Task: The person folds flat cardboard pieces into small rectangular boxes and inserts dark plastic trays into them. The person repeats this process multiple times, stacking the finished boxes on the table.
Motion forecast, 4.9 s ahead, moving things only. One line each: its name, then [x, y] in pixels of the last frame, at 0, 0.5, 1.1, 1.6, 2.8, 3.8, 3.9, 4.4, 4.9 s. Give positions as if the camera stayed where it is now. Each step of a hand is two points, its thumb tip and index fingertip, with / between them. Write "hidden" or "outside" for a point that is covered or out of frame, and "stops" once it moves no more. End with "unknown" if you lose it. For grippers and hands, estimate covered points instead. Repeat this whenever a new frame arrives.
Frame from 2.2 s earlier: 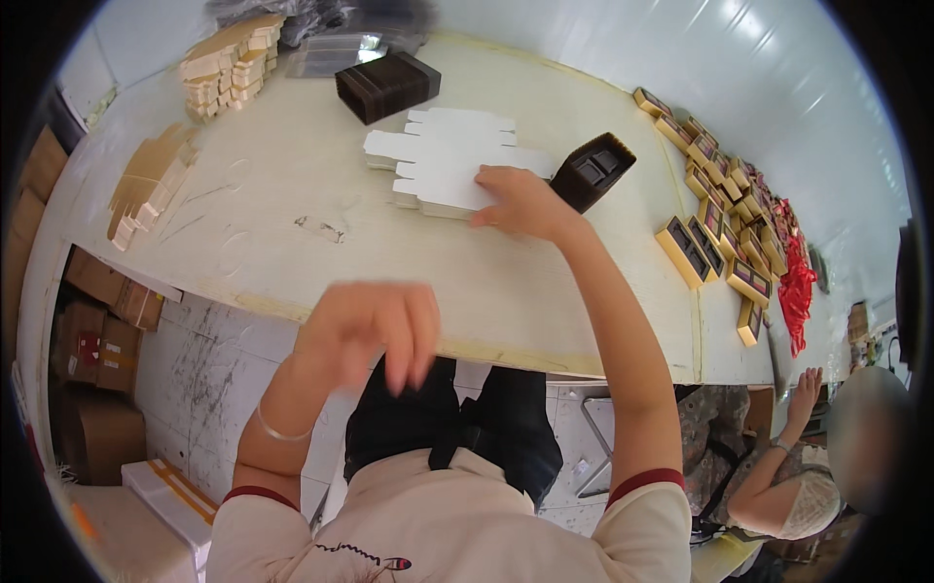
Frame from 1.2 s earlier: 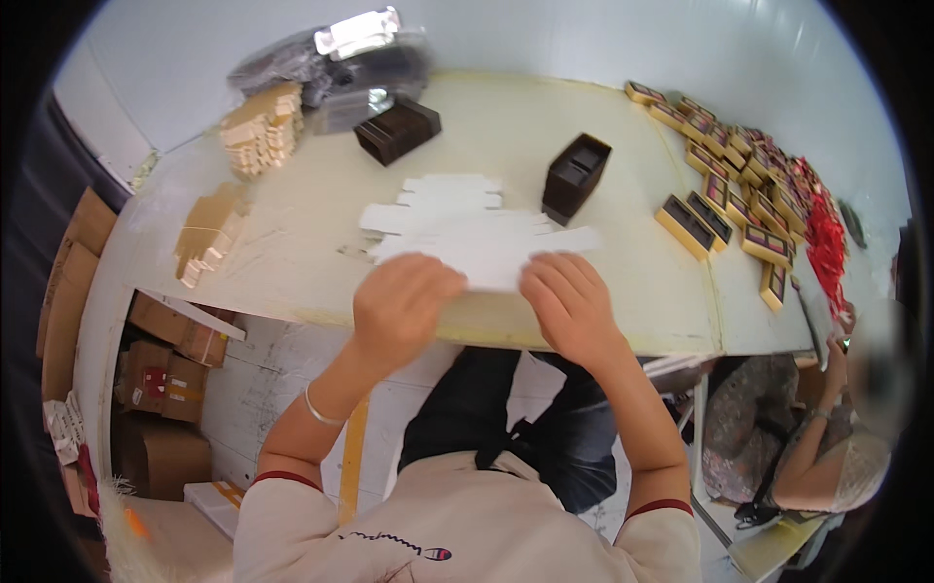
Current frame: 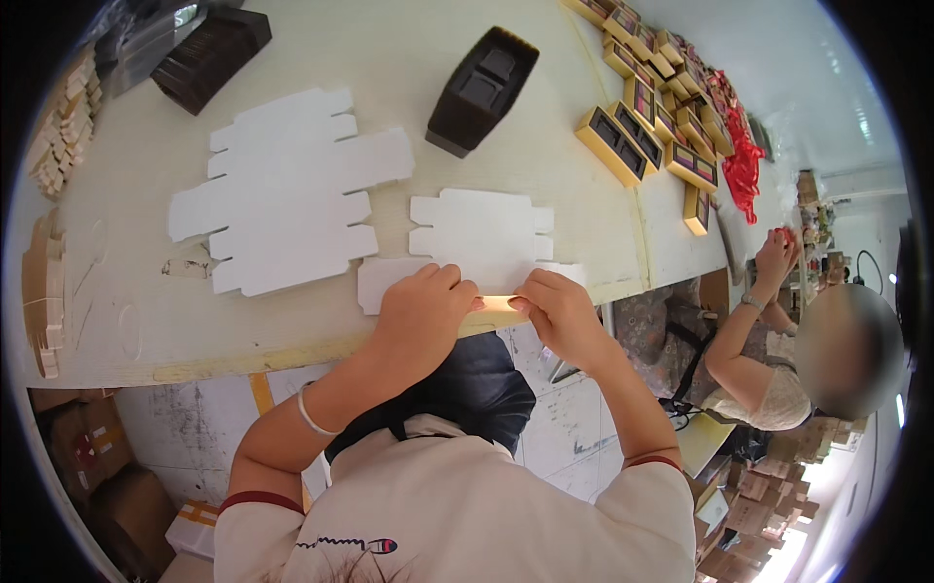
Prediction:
gold and white cardboard box: [476, 259] [507, 265] [477, 281] [471, 263] [459, 282] [474, 259] stops
left hand: [470, 312]/[462, 307] [503, 349]/[493, 300] [448, 246]/[459, 235] [487, 310]/[483, 298] [440, 247]/[440, 211] [462, 328]/[459, 306] [467, 326]/[463, 311] [483, 330]/[473, 306] [469, 313]/[464, 291]
right hand: [514, 310]/[520, 304] [518, 332]/[519, 324] [473, 360]/[465, 338] [496, 329]/[491, 318] [515, 301]/[512, 300] [472, 321]/[476, 301] [475, 324]/[473, 295] [484, 332]/[483, 309] [482, 316]/[485, 306]

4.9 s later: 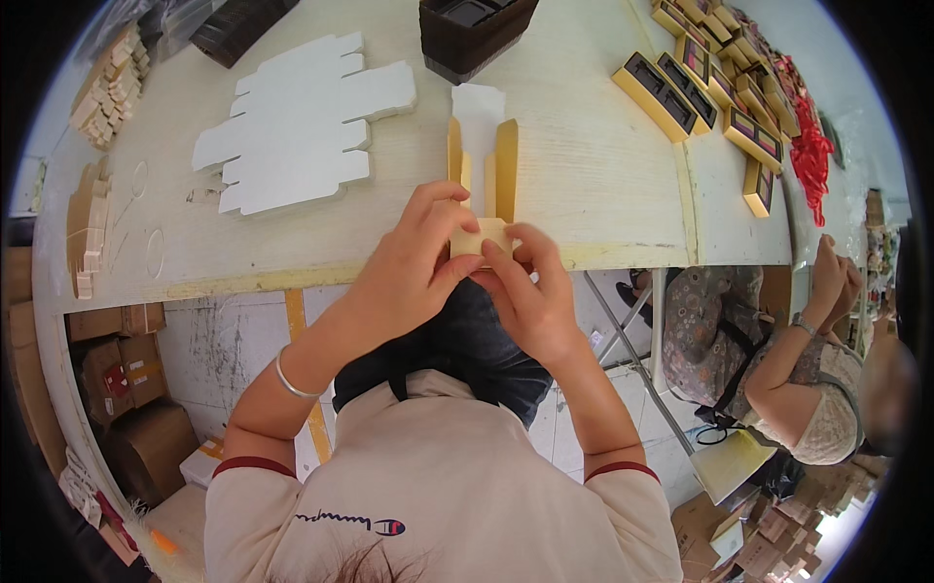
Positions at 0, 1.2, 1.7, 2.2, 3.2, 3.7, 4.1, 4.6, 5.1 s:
gold and white cardboard box: [482, 192] [507, 202] [483, 204] [474, 196] [483, 181] [487, 202] [497, 209] [487, 209] [504, 181]
left hand: [473, 258]/[466, 231] [462, 270]/[470, 251] [447, 268]/[454, 244] [475, 262]/[478, 253] [482, 265]/[475, 247] [441, 155]/[446, 138] [436, 150]/[449, 137] [442, 158]/[448, 139] [448, 256]/[456, 146]
right hand: [491, 265]/[491, 251] [501, 293]/[501, 275] [518, 260]/[517, 244] [514, 280]/[497, 241] [497, 264]/[495, 249] [499, 271]/[502, 259] [492, 142]/[475, 128] [477, 141]/[475, 130] [473, 41]/[475, 41]

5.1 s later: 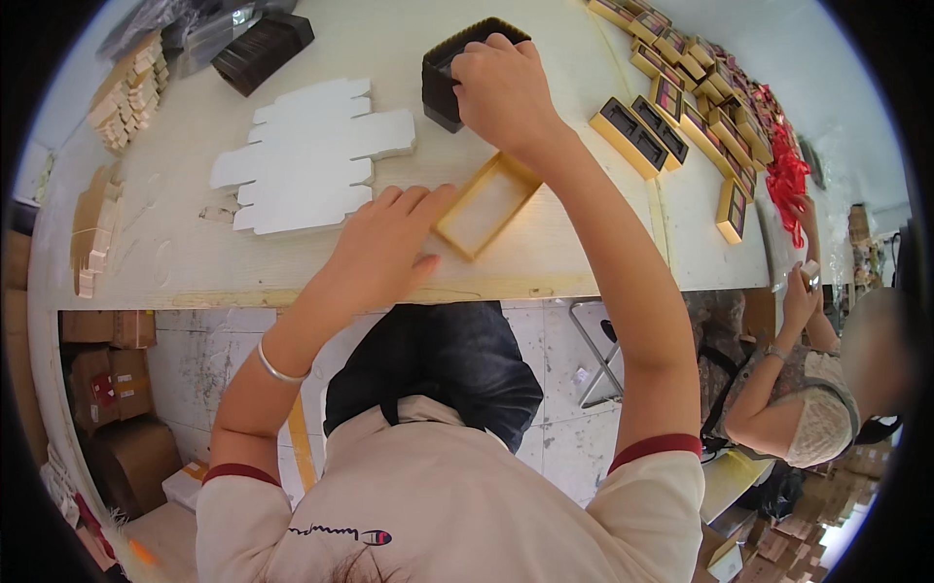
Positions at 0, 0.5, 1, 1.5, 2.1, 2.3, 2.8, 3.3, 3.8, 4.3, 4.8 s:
gold and white cardboard box: [489, 204] [496, 213] [479, 264] [467, 270] [464, 260] [462, 259] [592, 166] [662, 105] stops
dark plastic tray: [476, 52] outside [481, 255] [471, 260] [466, 252] [464, 254] [596, 157] [668, 100] stops
gold and white cardboard box: hidden hidden hidden hidden hidden hidden [306, 148] [309, 144] [303, 169] [480, 240] [476, 241]
left hand: [440, 284]/[451, 185] [460, 251]/[452, 170] [444, 292]/[457, 210] [451, 291]/[478, 210] [438, 288]/[474, 232] [432, 296]/[476, 247] [345, 243]/[343, 180] [308, 218]/[303, 201] [306, 250]/[305, 243] [459, 306]/[465, 279] [460, 296]/[457, 282]
right hand: [469, 91]/[470, 91] [589, 17]/[580, 22] [555, 270]/[553, 269] [544, 283]/[512, 254] [498, 305]/[490, 252] [489, 309]/[478, 256] [622, 216]/[621, 176] [520, 215]/[516, 167] [457, 287]/[453, 245] [527, 303]/[533, 277] [514, 292]/[514, 285]

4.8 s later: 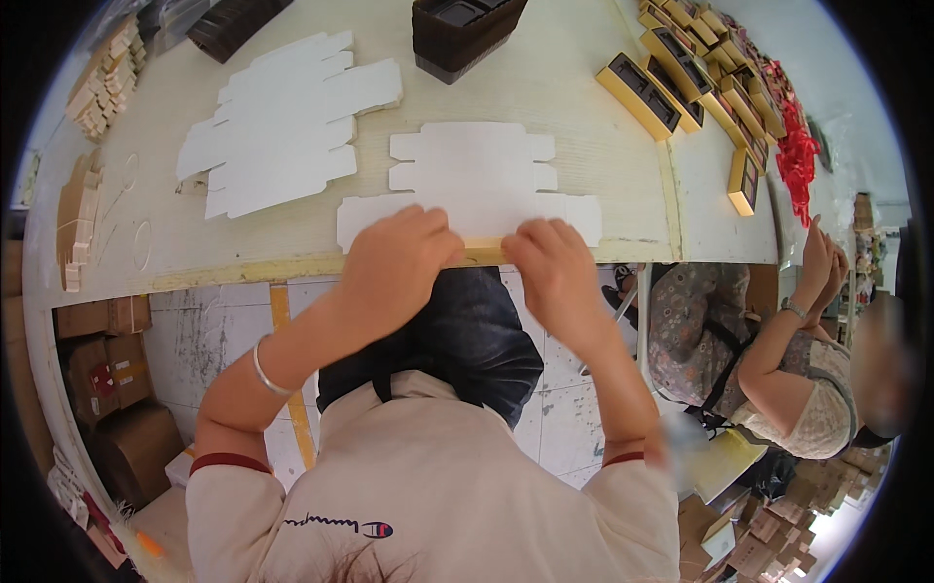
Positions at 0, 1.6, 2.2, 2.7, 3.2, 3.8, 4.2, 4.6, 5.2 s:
gold and white cardboard box: [470, 201] [461, 217] [460, 221] [473, 209] [473, 196] [470, 191] [470, 183] [470, 184] [481, 198]
left hand: [453, 261]/[450, 246] [459, 287]/[447, 267] [419, 187]/[433, 149] [425, 235]/[445, 234] [448, 275]/[457, 250] [471, 279]/[472, 231] [464, 250]/[463, 216] [458, 263]/[447, 250] [422, 249]/[428, 229]
right hand: [512, 257]/[513, 250] [497, 278]/[492, 258] [508, 255]/[506, 248] [461, 288]/[471, 273] [475, 271]/[482, 261] [487, 274]/[483, 249] [478, 264]/[473, 242] [484, 269]/[481, 254] [512, 246]/[515, 228]

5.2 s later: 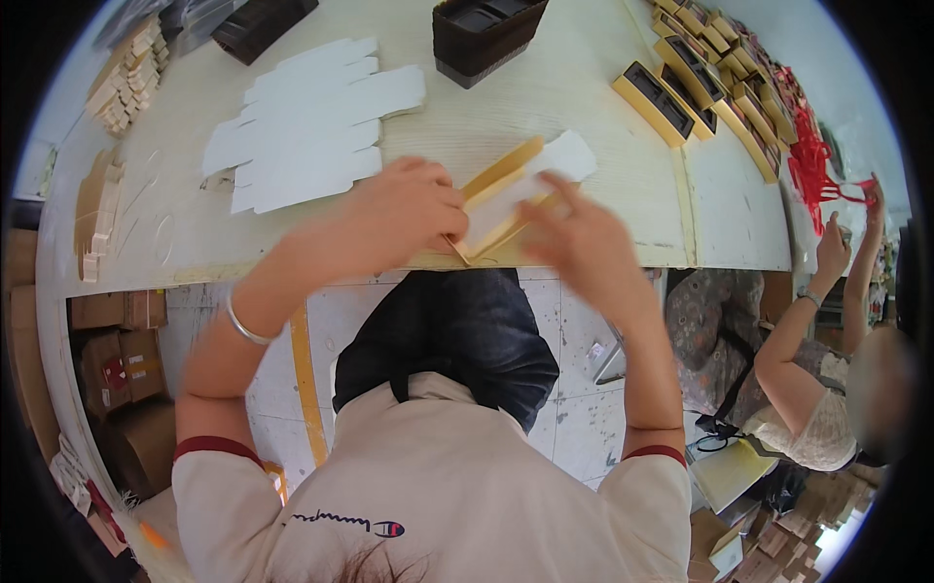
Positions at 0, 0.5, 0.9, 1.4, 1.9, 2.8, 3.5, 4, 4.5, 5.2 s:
gold and white cardboard box: [501, 201] [489, 203] [490, 202] [488, 195] [496, 192] [486, 212] [494, 202] [496, 200] [496, 201] [516, 232]
dark plastic tray: hidden hidden hidden hidden hidden hidden [484, 11] [495, 12] outside [521, 210]
left hand: [442, 250]/[449, 230] [459, 279]/[470, 246] [458, 279]/[460, 243] [489, 261]/[482, 256] [488, 242]/[490, 204] [456, 236]/[485, 164] [467, 251]/[450, 175] [468, 246]/[453, 175] [471, 245]/[454, 175] [477, 264]/[488, 171]
right hand: [530, 249]/[532, 231] [549, 258]/[530, 227] [524, 270]/[524, 245] [521, 284]/[506, 241] [506, 252]/[513, 237] [545, 259]/[522, 255] [478, 36]/[493, 36] [486, 26]/[495, 32] outside [597, 209]/[581, 226]

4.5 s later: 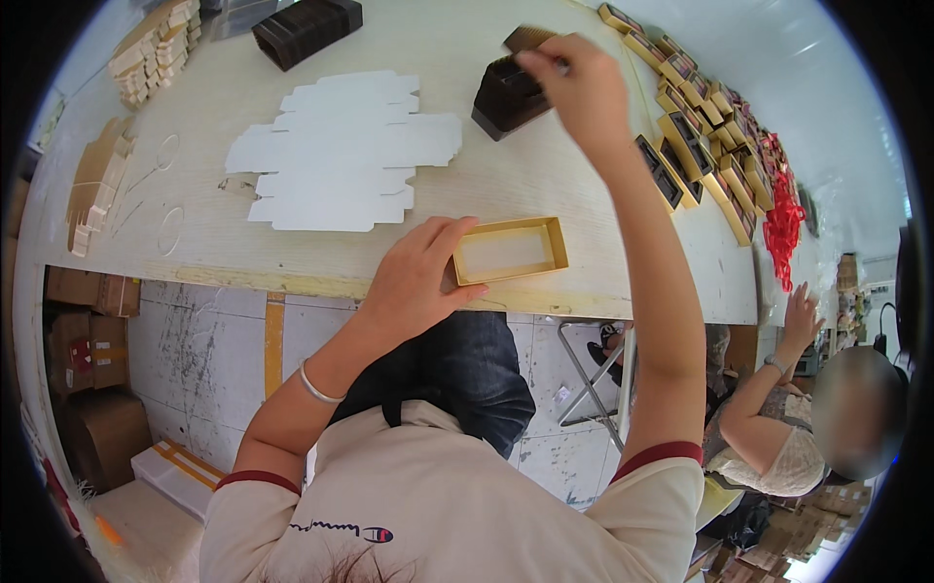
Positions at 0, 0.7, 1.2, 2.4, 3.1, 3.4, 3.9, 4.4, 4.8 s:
gold and white cardboard box: [508, 251] [523, 281] [513, 285] [506, 245] [554, 243] [719, 142] hidden hidden hidden
dark plastic tray: [544, 50] [528, 261] [520, 275] [509, 241] [559, 238] [723, 139] hidden hidden hidden
gold and white cardboard box: hidden hidden hidden [342, 144] [342, 144] [348, 145] [451, 235] [514, 240] [518, 254]
left hand: [479, 288]/[473, 222] [484, 306]/[505, 224] [479, 290]/[512, 227] [505, 299]/[542, 234] [438, 258]/[447, 179] [343, 235]/[342, 191] [449, 316]/[457, 303] [476, 299]/[472, 285] [475, 321]/[491, 294]
right hand: [533, 59]/[543, 63] [593, 266]/[577, 280] [558, 316]/[559, 264] [550, 296]/[532, 265] [572, 292]/[592, 250] [726, 173]/[746, 146] [518, 332]/[520, 305] [541, 301]/[553, 294] [526, 330]/[528, 304]

